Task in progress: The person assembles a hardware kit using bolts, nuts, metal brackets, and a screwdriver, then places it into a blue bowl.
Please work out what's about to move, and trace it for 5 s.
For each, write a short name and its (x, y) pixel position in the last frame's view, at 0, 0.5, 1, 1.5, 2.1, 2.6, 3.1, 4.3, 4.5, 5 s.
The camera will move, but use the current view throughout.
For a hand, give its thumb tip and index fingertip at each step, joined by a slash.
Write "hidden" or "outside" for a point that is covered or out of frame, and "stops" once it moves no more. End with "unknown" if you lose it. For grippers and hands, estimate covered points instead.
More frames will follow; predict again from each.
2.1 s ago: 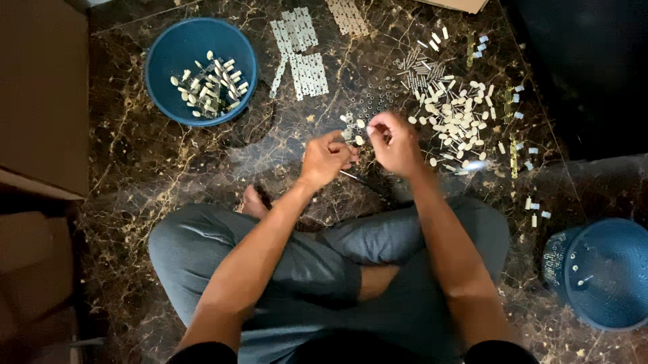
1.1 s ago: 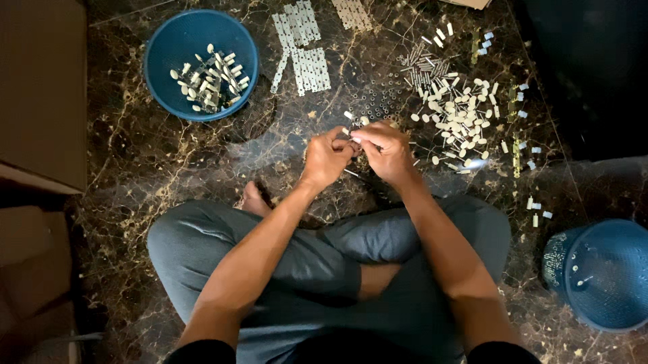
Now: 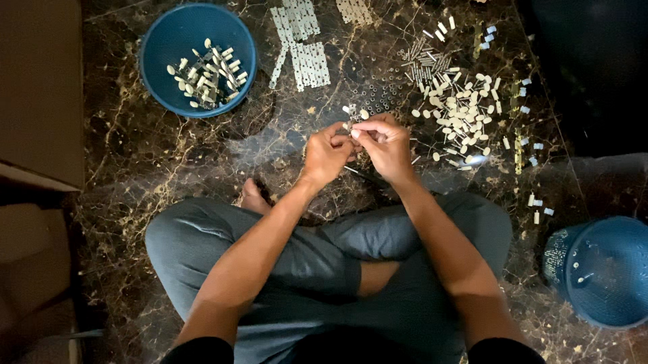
black-handled screwdriver: (368, 178) (368, 178) (368, 178) (368, 178) (356, 178) (391, 108) (363, 84) (360, 88) stops
left hand: (354, 142)/(354, 125) (359, 146)/(358, 137) (358, 146)/(357, 140) (355, 144)/(353, 140) (347, 135)/(344, 131) (350, 136)/(350, 132) (354, 138)/(353, 136) (355, 137)/(354, 137) (354, 137)/(355, 137) (355, 137)/(348, 131)
right hand: (354, 133)/(353, 126) (354, 135)/(355, 126) (355, 137)/(354, 128) (370, 124)/(367, 123) (355, 176)/(351, 168) (409, 113)/(391, 115) (373, 110)/(363, 114) (371, 112)/(361, 111) (372, 115)/(366, 118) (369, 115)/(361, 117)

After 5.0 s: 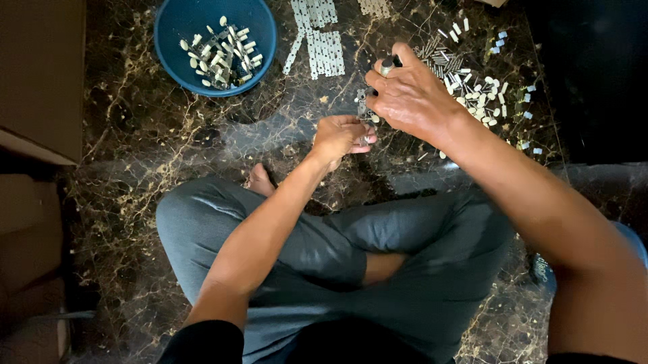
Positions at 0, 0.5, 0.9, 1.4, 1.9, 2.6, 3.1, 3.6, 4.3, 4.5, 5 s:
metal tuner bracket with cream pegs: (362, 116) (363, 117) (362, 118) (361, 111) (361, 109) (360, 108) (359, 106) stops
black-handled screwdriver: (381, 79) (378, 104) (378, 112) (381, 117) (383, 117) (391, 119) stops
left hand: (372, 126)/(362, 121) (368, 128)/(362, 120) (367, 128)/(362, 120) (362, 124)/(356, 116) (362, 125)/(356, 117) (365, 123)/(355, 109) (367, 122)/(354, 100) (365, 120)/(357, 104) stops
right hand: (388, 105)/(380, 106) (381, 108)/(389, 118) (381, 111)/(380, 118) (386, 111)/(383, 115) (390, 117)/(381, 128) (392, 122)/(398, 128) (394, 125)/(398, 121) (390, 122)/(399, 128) (394, 126)/(397, 122) (397, 124)/(396, 120) (389, 125)/(397, 124)

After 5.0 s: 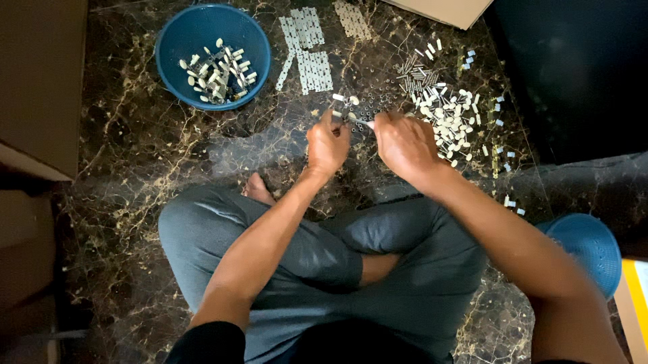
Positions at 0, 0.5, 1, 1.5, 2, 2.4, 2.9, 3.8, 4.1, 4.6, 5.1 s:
metal tuner bracket with cream pegs: (343, 113) (342, 113) (343, 112) (344, 111) (345, 110) (345, 109) (344, 108) (330, 105) (333, 107) (329, 109) (330, 113)
black-handled screwdriver: (377, 126) (370, 132) (372, 129) (374, 130) (373, 131) (370, 131) (366, 131) (364, 166) (349, 179) (346, 178) (347, 173)
left hand: (349, 128)/(342, 115) (347, 127)/(337, 111) (345, 127)/(332, 110) (349, 127)/(337, 108) (350, 127)/(339, 105) (351, 127)/(340, 104) (341, 127)/(330, 103) (337, 109)/(331, 102) (338, 110)/(331, 103) (337, 113)/(328, 105) (336, 120)/(333, 108)
right hand: (374, 132)/(381, 130) (372, 134)/(374, 126) (373, 136)/(376, 126) (372, 134)/(380, 135) (374, 134)/(378, 132) (369, 138)/(369, 124) (366, 138)/(358, 132) (361, 165)/(356, 159) (343, 176)/(345, 171) (335, 180)/(337, 168) (336, 176)/(338, 165)

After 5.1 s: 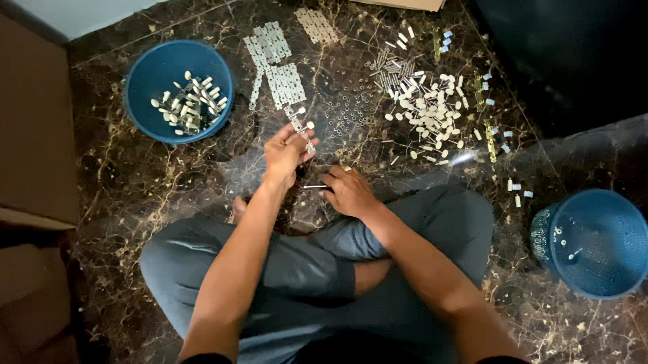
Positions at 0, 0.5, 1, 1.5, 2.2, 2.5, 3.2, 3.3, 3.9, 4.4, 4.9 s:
metal tuner bracket with cream pegs: (300, 129) (314, 133) (317, 136) (319, 135) (318, 135) (319, 134) (316, 133) (317, 132) (317, 133) (316, 133) (312, 137)
cream-headed tuning peg: hidden hidden hidden hidden (423, 104) (385, 119) (330, 146) (332, 146) (333, 146) (330, 148) (328, 150)
left hand: (306, 136)/(302, 124) (320, 140)/(317, 125) (322, 144)/(321, 130) (323, 144)/(322, 130) (321, 142)/(321, 127) (322, 141)/(321, 127) (320, 141)/(318, 124) (320, 142)/(320, 124) (324, 146)/(321, 126) (324, 147)/(319, 128) (319, 149)/(315, 131)
right hand: (319, 191)/(321, 178) (429, 115)/(421, 110) (441, 99)/(434, 94) (427, 109)/(423, 106) (428, 113)/(426, 107) (387, 125)/(385, 120) (331, 143)/(326, 140) (331, 143)/(327, 139) (334, 148)/(328, 145) (331, 145)/(333, 153) (328, 154)/(327, 147)

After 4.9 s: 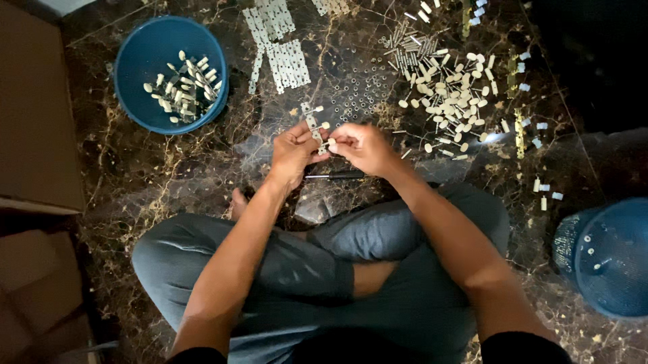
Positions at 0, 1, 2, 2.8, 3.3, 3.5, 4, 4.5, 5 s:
metal tuner bracket with cream pegs: (314, 128) (320, 127) (321, 126) (311, 118) (316, 121) (318, 121) (323, 118) (327, 119) (321, 118)
cream-headed tuning peg: (331, 144) (335, 144) (338, 142) (333, 130) (338, 132) (340, 130) (344, 131) (347, 135) (342, 131)
small metal post: hidden hidden hidden (410, 69) (340, 123) hidden hidden hidden hidden
left hand: (321, 143)/(318, 121) (325, 143)/(324, 121) (328, 138)/(323, 121) (323, 130)/(318, 108) (326, 129)/(323, 110) (327, 127)/(319, 107) (327, 127)/(326, 107) (331, 130)/(331, 112) (327, 126)/(325, 107)
right hand: (331, 148)/(330, 140) (337, 138)/(338, 152) (410, 85)/(413, 69) (407, 69)/(408, 62) (344, 121)/(342, 112) (341, 123)/(339, 116) (338, 124)/(337, 119) (339, 132)/(336, 131) (335, 128)/(329, 127)

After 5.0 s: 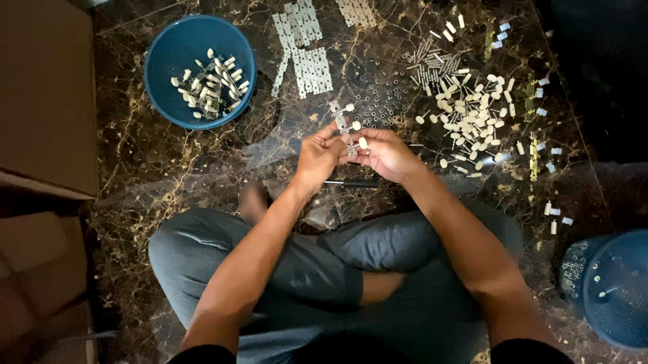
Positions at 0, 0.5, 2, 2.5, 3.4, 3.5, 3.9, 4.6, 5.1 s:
left hand: (349, 136)/(349, 118) (348, 136)/(347, 119) (344, 137)/(346, 135) (343, 140)/(350, 144) (340, 133)/(347, 140) (340, 135)/(349, 141) (356, 148)/(358, 132) (359, 151)/(357, 137) (348, 155)/(347, 143)
right hand: (356, 139)/(350, 138) (359, 143)/(350, 137) (352, 136)/(349, 131) (355, 135)/(349, 131) (350, 147)/(348, 130) (351, 147)/(349, 132) (355, 146)/(353, 130) (361, 150)/(355, 131) (381, 140)/(371, 120)

